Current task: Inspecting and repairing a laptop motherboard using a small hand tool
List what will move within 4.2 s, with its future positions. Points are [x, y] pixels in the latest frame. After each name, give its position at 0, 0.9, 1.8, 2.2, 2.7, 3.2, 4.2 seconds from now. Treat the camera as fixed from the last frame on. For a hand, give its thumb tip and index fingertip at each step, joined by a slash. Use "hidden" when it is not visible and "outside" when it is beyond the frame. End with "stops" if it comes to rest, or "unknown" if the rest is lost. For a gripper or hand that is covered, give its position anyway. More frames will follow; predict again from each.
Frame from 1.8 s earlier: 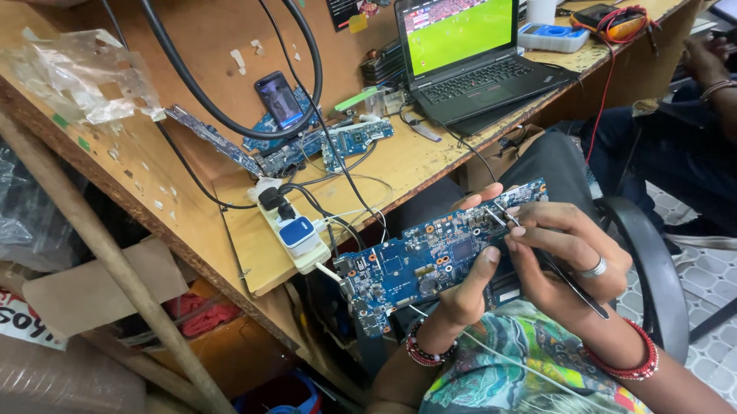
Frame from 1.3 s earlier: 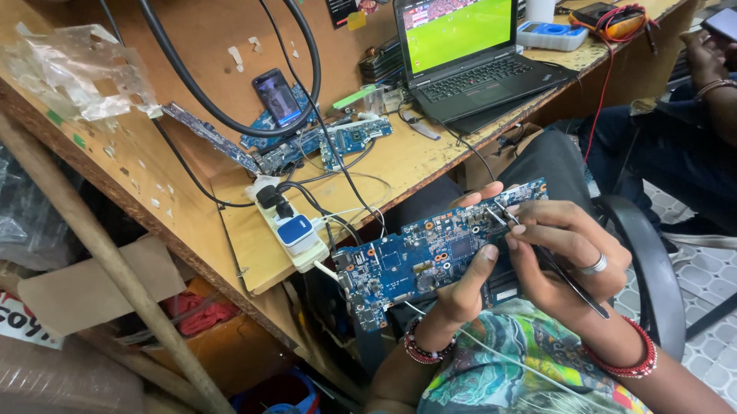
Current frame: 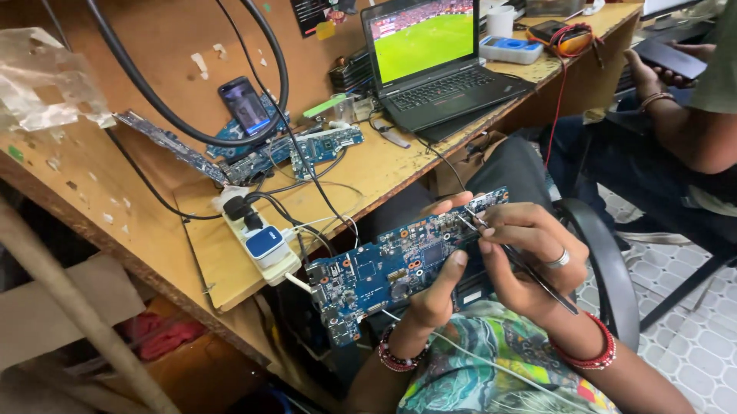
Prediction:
left hand: [464, 253]/[455, 204] [451, 244]/[441, 195] [453, 252]/[444, 201] [454, 252]/[443, 202] stops
right hand: [483, 240]/[484, 237] [479, 230]/[481, 231] stops

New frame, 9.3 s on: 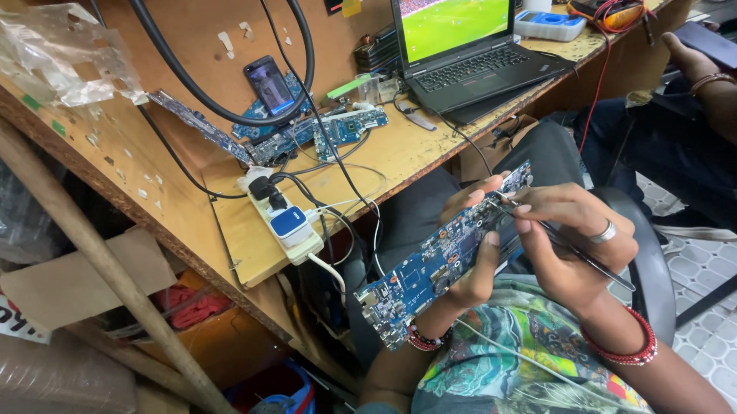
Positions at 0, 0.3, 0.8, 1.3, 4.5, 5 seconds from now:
blue laptop motherboard: [446, 254] [446, 253] [446, 253] [443, 250] [407, 239] [408, 239]
left hand: [487, 231]/[478, 193] [488, 231]/[481, 195] [488, 231]/[481, 196] [488, 231]/[481, 193] [435, 215]/[409, 171] [437, 218]/[416, 173]

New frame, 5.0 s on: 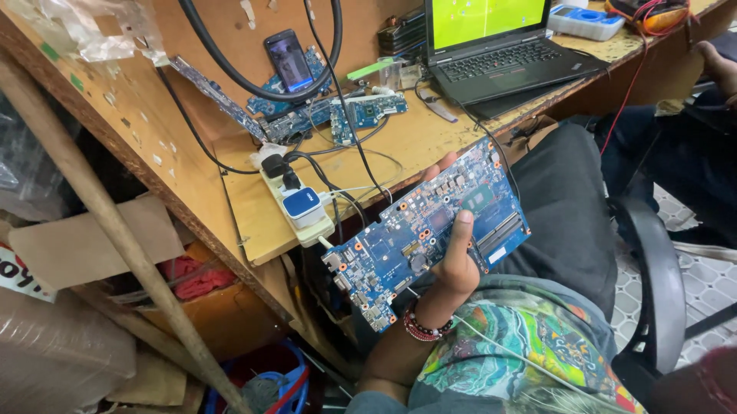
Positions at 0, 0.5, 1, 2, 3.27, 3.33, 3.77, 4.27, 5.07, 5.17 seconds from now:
blue laptop motherboard: [428, 233] [432, 238] [430, 239] [443, 247] [445, 246] [445, 246] [443, 239] [587, 189] [532, 141] [535, 142]
metal tweezers: hidden [732, 215] [707, 205] [577, 224] [572, 224] [572, 224] [588, 218] outside [707, 161] [704, 163]
left hand: [461, 214]/[443, 165] [465, 217]/[445, 172] [468, 221]/[448, 173] [491, 235]/[477, 182] [493, 232]/[479, 180] [492, 232]/[479, 180] [498, 229]/[482, 173] [488, 207]/[574, 216] [515, 208]/[515, 149] [514, 210]/[518, 151]

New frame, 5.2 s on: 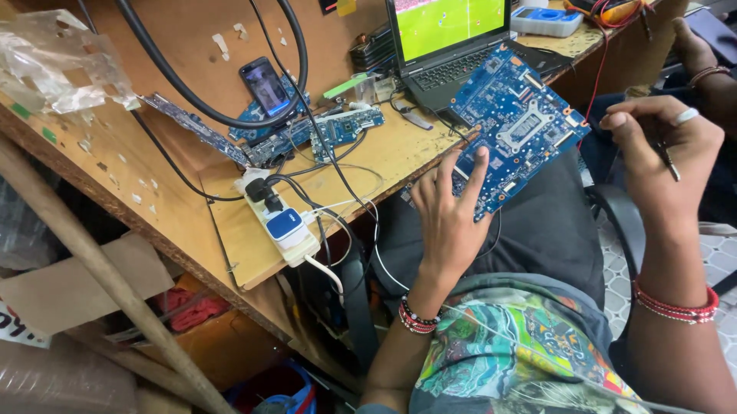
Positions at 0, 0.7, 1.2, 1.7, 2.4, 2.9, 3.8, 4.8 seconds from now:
blue laptop motherboard: [500, 140] [511, 140] [521, 159] [517, 157] [519, 150] [519, 151] [520, 151] [528, 155]
metal tweezers: [659, 144] [666, 159] [635, 162] [630, 159] [635, 160] [641, 161] [640, 161] [646, 162]
left hand: [491, 207]/[482, 150] [498, 209]/[490, 155] [524, 220]/[499, 163] [521, 215]/[497, 160] [518, 211]/[497, 159] [519, 211]/[499, 159] [520, 211]/[501, 160] [527, 217]/[507, 162]
right hand: [615, 109]/[611, 113] [659, 108]/[654, 97] [605, 134]/[582, 116] [599, 143]/[576, 133] [596, 136]/[585, 121] [594, 136]/[584, 121] [601, 137]/[582, 126] [604, 138]/[587, 124]

